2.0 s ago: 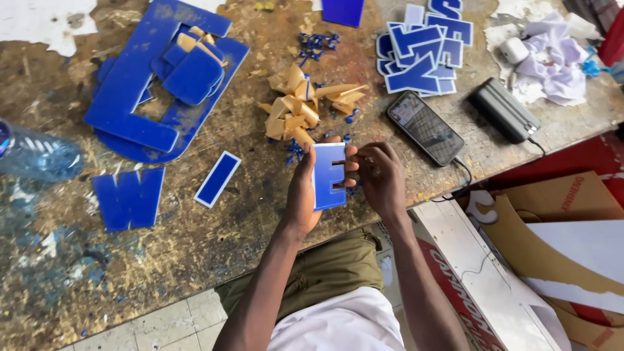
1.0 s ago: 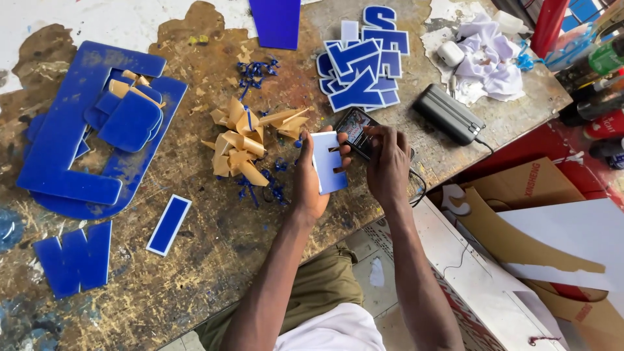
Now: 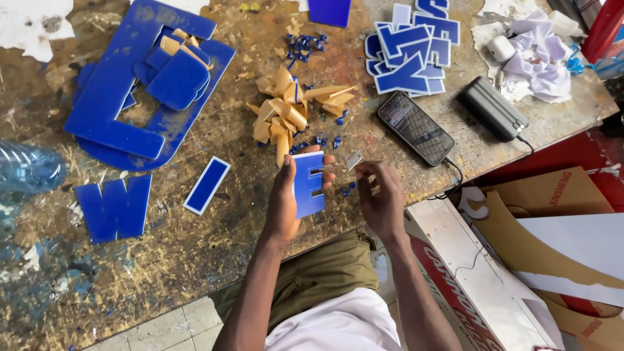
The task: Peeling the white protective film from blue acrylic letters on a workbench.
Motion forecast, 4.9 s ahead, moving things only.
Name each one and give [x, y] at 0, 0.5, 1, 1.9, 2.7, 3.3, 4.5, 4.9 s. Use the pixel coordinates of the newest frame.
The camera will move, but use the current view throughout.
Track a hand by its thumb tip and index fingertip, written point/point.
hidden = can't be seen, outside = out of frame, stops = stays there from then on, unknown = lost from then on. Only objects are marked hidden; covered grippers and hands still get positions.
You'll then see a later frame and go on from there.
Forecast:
blue acrylic letter E: [308, 184] [286, 198] [267, 204] [224, 202] [224, 194] [214, 198] [229, 207] [219, 213]
small metal razor blade: [354, 160] [357, 166] [344, 162] [261, 218] [269, 192] [265, 199] [271, 201] [266, 203]
left hand: [284, 154]/[317, 148] [256, 171]/[294, 161] [230, 181]/[272, 162] [166, 201]/[208, 152] [229, 191]/[236, 179] [233, 191]/[240, 190] [258, 200]/[245, 189] [250, 203]/[240, 191]
right hand: [360, 175]/[356, 172] [361, 167]/[352, 156] [347, 168]/[346, 154] [266, 224]/[255, 213] [276, 193]/[270, 182] [277, 194]/[274, 189] [278, 203]/[278, 198] [275, 203]/[275, 198]

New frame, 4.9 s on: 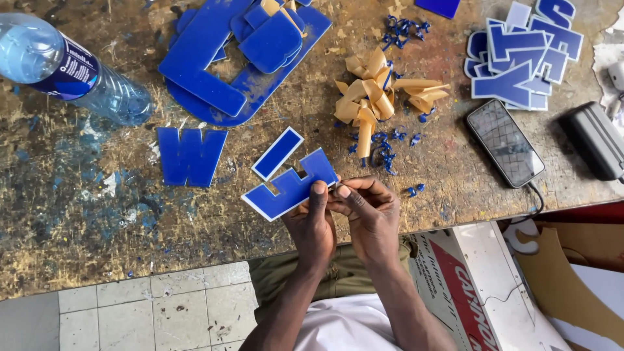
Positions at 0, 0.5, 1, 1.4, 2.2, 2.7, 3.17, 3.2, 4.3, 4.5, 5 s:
blue acrylic letter E: [291, 187] [299, 186] [300, 193] [302, 203] [312, 202] [326, 200] [274, 175] [275, 174] [285, 170] [278, 171] [283, 183]
left hand: [322, 184]/[314, 170] [332, 187]/[314, 170] [327, 183]/[320, 168] [328, 194]/[326, 182] [335, 197]/[337, 184] [346, 193]/[345, 180] [306, 178]/[287, 159] [307, 178]/[287, 159] [317, 170]/[312, 161] [306, 170]/[296, 158] [316, 182]/[302, 167]
right hand: [345, 190]/[346, 185] [354, 189]/[354, 181] [344, 190]/[349, 172] [342, 194]/[342, 190] [352, 193]/[350, 190] [359, 191]/[357, 193] [335, 189]/[335, 185] [335, 188]/[335, 184] [350, 178]/[342, 168] [340, 188]/[331, 171] [338, 185]/[337, 179]

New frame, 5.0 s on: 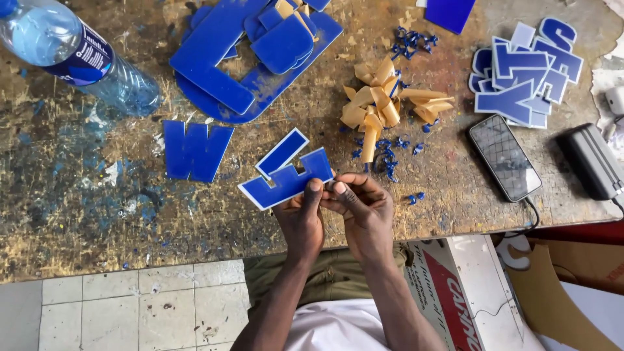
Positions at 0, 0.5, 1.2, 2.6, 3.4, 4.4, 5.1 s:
blue acrylic letter E: [287, 181] [284, 183] [286, 182] [287, 187] [290, 185] [295, 183] [301, 181]
small metal razor blade: [331, 184] [331, 185] [336, 185] [339, 188] [339, 189] [344, 190] [339, 186]
left hand: [319, 182]/[306, 167] [320, 181]/[310, 168] [322, 181]/[303, 163] [326, 185]/[308, 167] [326, 185]/[315, 170] [328, 187]/[307, 163] [329, 185]/[319, 170]
right hand: [340, 187]/[339, 181] [340, 189]/[339, 181] [346, 187]/[346, 180] [348, 190]/[351, 181] [348, 190]/[350, 183] [352, 192]/[354, 183] [344, 189]/[341, 182]

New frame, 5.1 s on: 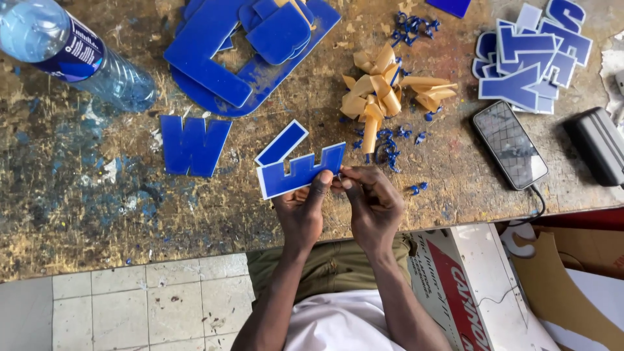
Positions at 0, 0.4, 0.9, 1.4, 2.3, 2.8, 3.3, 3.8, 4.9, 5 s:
blue acrylic letter E: [301, 173] [313, 182] [325, 191] [305, 173] [308, 169] [309, 167] [313, 168] [312, 167] [325, 181] [323, 181]
thin strip of blue film: hidden hidden hidden hidden hidden [352, 163] [355, 166] [342, 168] [343, 175] [343, 175]
left hand: [330, 176]/[320, 161] [337, 178]/[335, 170] [339, 182]/[341, 176] [331, 179]/[324, 169] [333, 178]/[320, 159] [327, 180]/[312, 153] [332, 182]/[323, 159] [328, 177]/[326, 164] [338, 179]/[340, 176] [339, 178]/[340, 178]
right hand: [346, 180]/[343, 172] [342, 177]/[354, 157] [345, 179]/[358, 165] [346, 177]/[356, 169] [341, 173]/[337, 178] [369, 168]/[364, 172] [370, 175]/[366, 180] [354, 183]/[352, 189] [349, 161]/[348, 161] [354, 163]/[351, 164]

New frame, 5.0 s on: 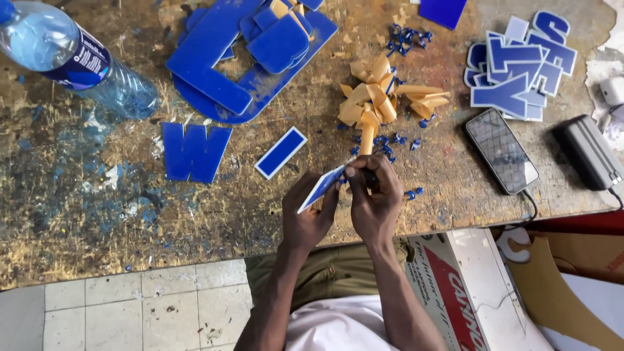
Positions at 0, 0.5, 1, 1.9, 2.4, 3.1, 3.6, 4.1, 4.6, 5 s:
blue acrylic letter E: [323, 185] [310, 179] [324, 185] [308, 180] [313, 184] [319, 187] [313, 183] [318, 178] [325, 183] [319, 181]
thin strip of blue film: [342, 179] [329, 180] [343, 184] [344, 185] [334, 186] [332, 186] [326, 188] [331, 198] [336, 209] [332, 208]
left hand: [338, 182]/[339, 182] [326, 181]/[327, 171] [332, 182]/[337, 177] [325, 181]/[325, 176] [318, 178]/[324, 172] [326, 183]/[330, 173] [325, 181]/[327, 173] [331, 180]/[331, 172] [335, 185]/[338, 183] [331, 183]/[331, 180]
right hand: [352, 168]/[350, 169] [340, 181]/[336, 185] [351, 176]/[350, 177] [355, 174]/[355, 169] [341, 181]/[340, 175] [338, 182]/[340, 180] [328, 191]/[328, 192] [332, 181]/[352, 165] [338, 174]/[338, 175] [335, 183]/[334, 188]

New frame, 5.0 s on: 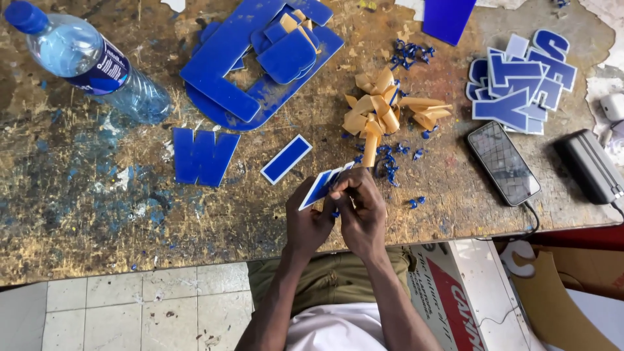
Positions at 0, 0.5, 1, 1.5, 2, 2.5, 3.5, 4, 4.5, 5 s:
blue acrylic letter E: [323, 186] [320, 193] [314, 193] [308, 189] [300, 198] [307, 190] [311, 181] [315, 189] [313, 181] [289, 181]
thin strip of blue film: [334, 213] [327, 215] [319, 218] [311, 221] [308, 232] [321, 230] [317, 227] [311, 227] [298, 243] [351, 185]
left hand: [334, 188]/[335, 186] [331, 205]/[334, 204] [278, 207]/[329, 152] [273, 229]/[325, 160] [271, 258]/[327, 170] [270, 210]/[323, 152] [261, 217]/[329, 154] [260, 204]/[335, 157] [258, 174]/[327, 145] [229, 179]/[295, 144]
right hand: [338, 188]/[337, 193] [336, 190]/[335, 192] [322, 199]/[318, 203] [315, 207]/[311, 208] [322, 207]/[322, 205] [320, 212]/[319, 202] [312, 213]/[309, 213] [308, 221]/[307, 223] [308, 244]/[308, 246] [362, 187]/[360, 185]

